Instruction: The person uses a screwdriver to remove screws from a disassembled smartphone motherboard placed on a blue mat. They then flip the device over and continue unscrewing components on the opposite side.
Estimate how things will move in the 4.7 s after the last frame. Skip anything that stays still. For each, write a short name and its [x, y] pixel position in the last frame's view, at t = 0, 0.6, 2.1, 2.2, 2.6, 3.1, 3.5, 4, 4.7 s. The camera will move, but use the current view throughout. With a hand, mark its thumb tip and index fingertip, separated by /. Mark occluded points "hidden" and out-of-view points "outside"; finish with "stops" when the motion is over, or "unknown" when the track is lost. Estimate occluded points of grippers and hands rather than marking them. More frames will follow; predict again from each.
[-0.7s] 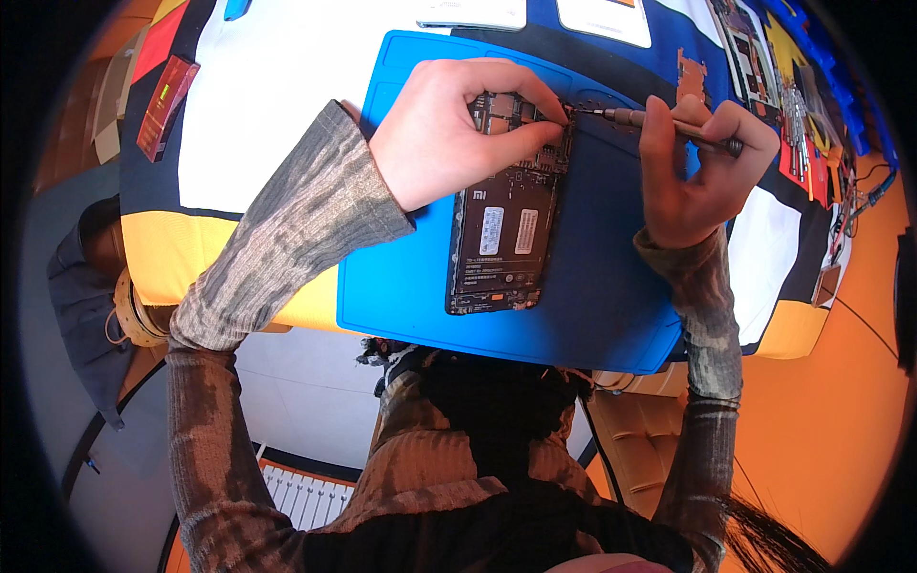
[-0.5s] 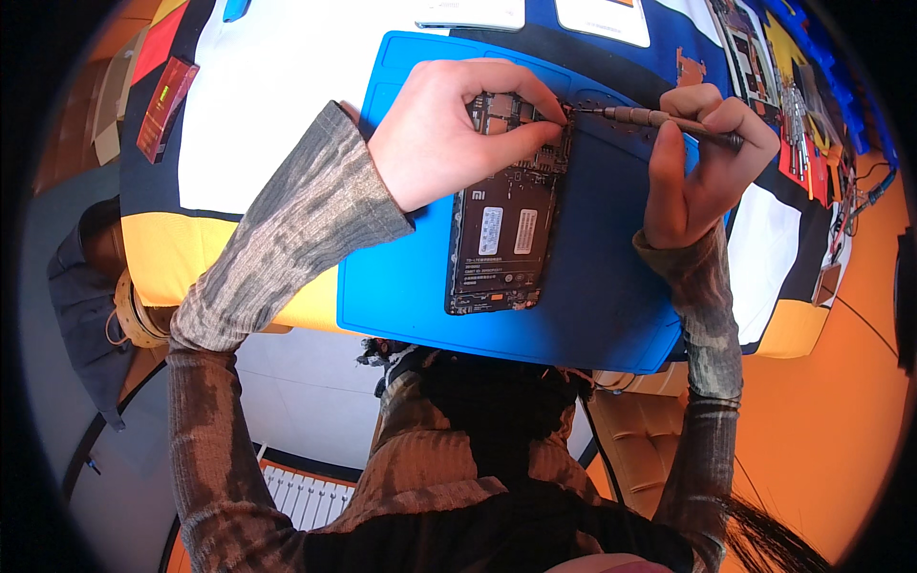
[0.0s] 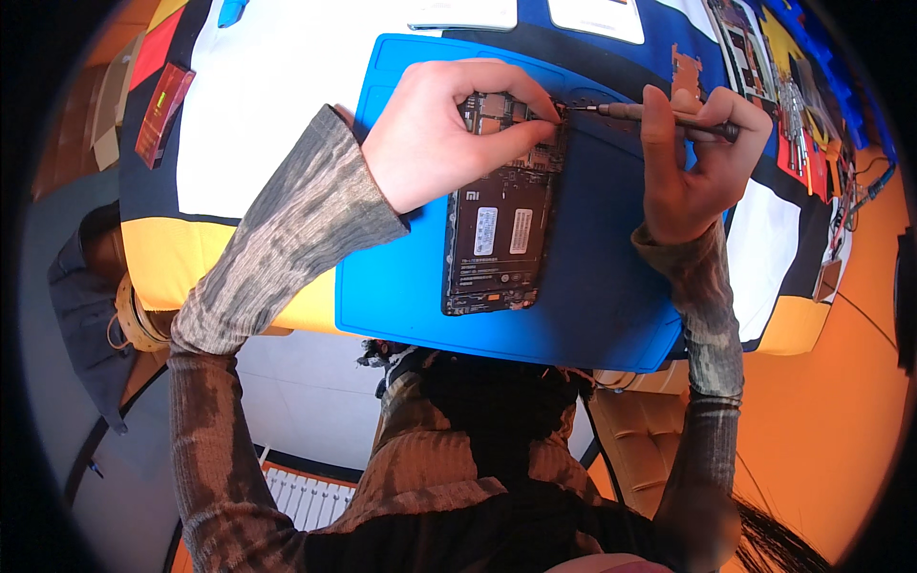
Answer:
metal precision screwdriver: [652, 115] [650, 113] [648, 113] [649, 115] [651, 114] [648, 117] [668, 121] [668, 123] [645, 128]
right hand: [642, 105]/[694, 94] [639, 101]/[691, 91] [633, 101]/[690, 94] [624, 102]/[683, 93] [624, 102]/[681, 95] [624, 99]/[678, 98] [664, 96]/[696, 106] [668, 98]/[701, 111] [632, 116]/[685, 129]

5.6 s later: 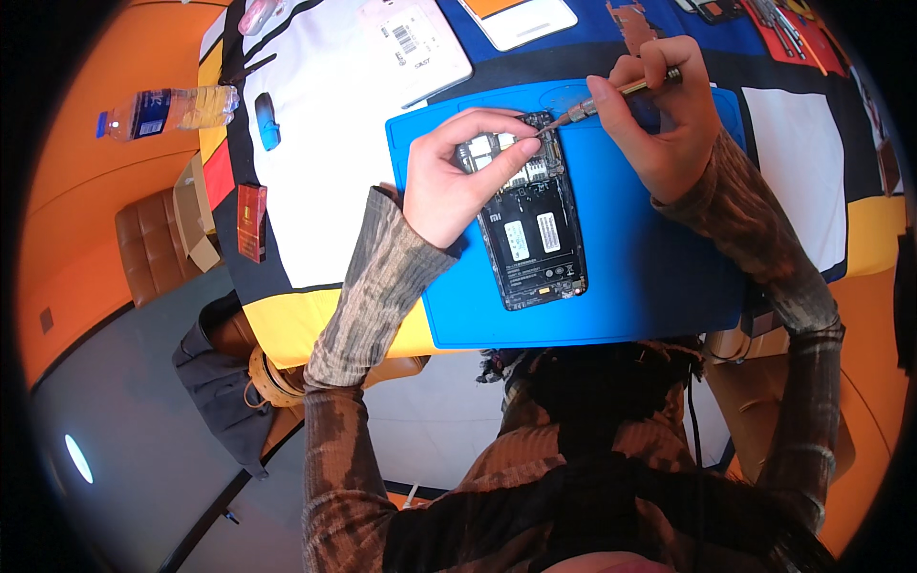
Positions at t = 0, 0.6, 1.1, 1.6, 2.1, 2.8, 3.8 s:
metal precision screwdriver: [608, 100] [609, 100] [615, 121] [593, 156] [581, 154] [576, 146] [569, 161]
left hand: [534, 154]/[529, 135] [533, 154]/[528, 138] [499, 142]/[529, 122] [504, 142]/[519, 85] [510, 137]/[526, 90] [515, 139]/[528, 88] [516, 178]/[540, 82]
right hand: [597, 91]/[640, 78] [600, 96]/[641, 78] [596, 123]/[644, 97] [574, 165]/[620, 137] [561, 165]/[594, 131] [558, 162]/[577, 125] [553, 161]/[578, 143]

